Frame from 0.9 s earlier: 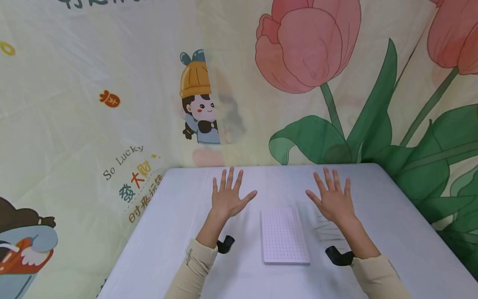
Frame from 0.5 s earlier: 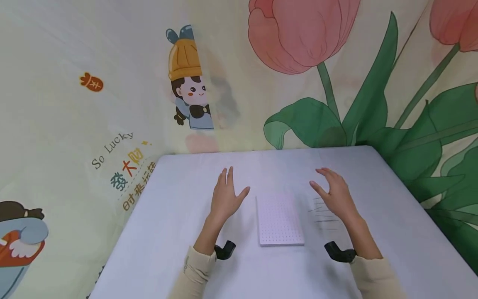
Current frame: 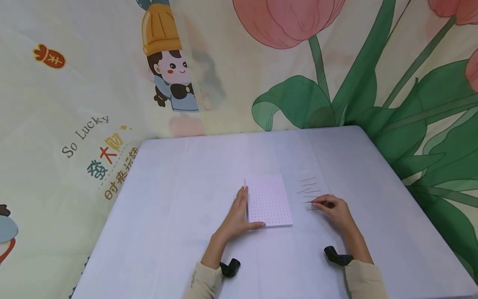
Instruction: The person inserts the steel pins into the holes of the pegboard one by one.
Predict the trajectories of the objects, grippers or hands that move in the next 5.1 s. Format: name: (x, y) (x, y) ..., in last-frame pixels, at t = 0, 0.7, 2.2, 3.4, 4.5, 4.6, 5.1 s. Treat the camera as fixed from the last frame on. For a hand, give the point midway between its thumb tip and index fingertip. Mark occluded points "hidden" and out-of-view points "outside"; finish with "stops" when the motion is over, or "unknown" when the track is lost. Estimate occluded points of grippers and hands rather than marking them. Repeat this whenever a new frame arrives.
thin steel pin: (314, 208) (313, 208) (268, 214) stops
right hand: (312, 203) (310, 210) (268, 213) (311, 199) (317, 202) stops

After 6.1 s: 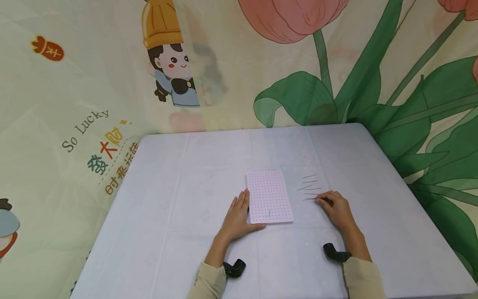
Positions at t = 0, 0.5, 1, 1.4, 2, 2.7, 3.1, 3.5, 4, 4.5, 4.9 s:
thin steel pin: (311, 199) (287, 201) (269, 209) stops
right hand: (316, 200) (290, 197) (271, 209) (269, 210) (267, 212) (269, 210) (304, 199) (312, 199) (312, 201) stops

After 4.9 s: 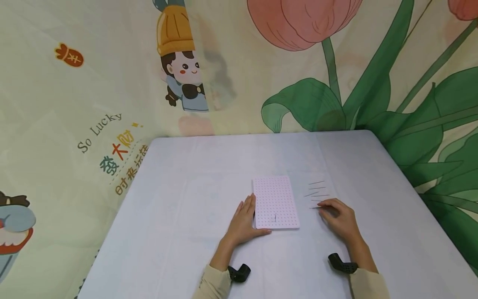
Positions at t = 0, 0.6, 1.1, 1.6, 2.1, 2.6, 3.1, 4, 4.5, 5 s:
thin steel pin: (318, 208) (320, 210) (319, 215) (319, 215) (312, 204) (280, 209) (275, 212) stops
right hand: (319, 210) (319, 212) (320, 214) (319, 216) (311, 205) (281, 206) (274, 211) (274, 212) (300, 205) (319, 204)

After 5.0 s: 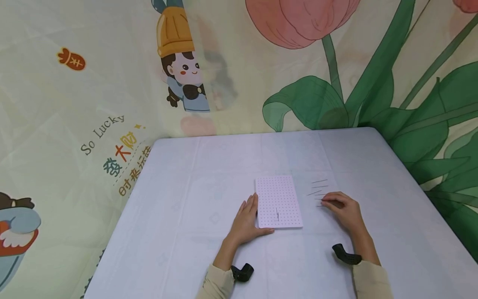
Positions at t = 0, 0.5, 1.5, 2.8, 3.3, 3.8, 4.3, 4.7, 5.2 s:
thin steel pin: (322, 206) (323, 206) (319, 203) (276, 208) stops
right hand: (322, 203) (324, 205) (319, 203) (275, 206) (274, 209) (274, 209) (278, 206) (310, 193) (320, 197)

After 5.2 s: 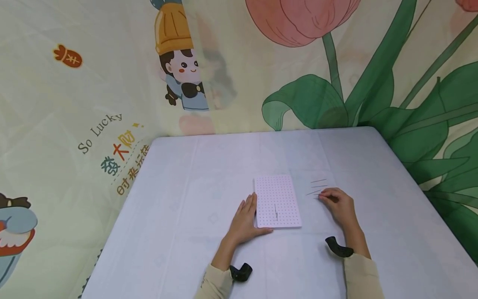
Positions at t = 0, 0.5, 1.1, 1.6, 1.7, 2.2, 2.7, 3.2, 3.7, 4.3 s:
thin steel pin: (320, 199) (318, 198) (309, 193) (277, 203) stops
right hand: (319, 197) (318, 199) (309, 193) (280, 198) (278, 199) (274, 204) (272, 205) (274, 204) (303, 193) (319, 193)

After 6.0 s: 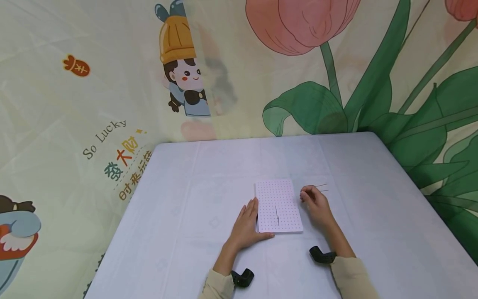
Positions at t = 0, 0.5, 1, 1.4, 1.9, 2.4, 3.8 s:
thin steel pin: (302, 199) (277, 204) stops
right hand: (301, 193) (278, 199) (276, 203) (274, 205) (282, 198) (313, 189) (311, 199)

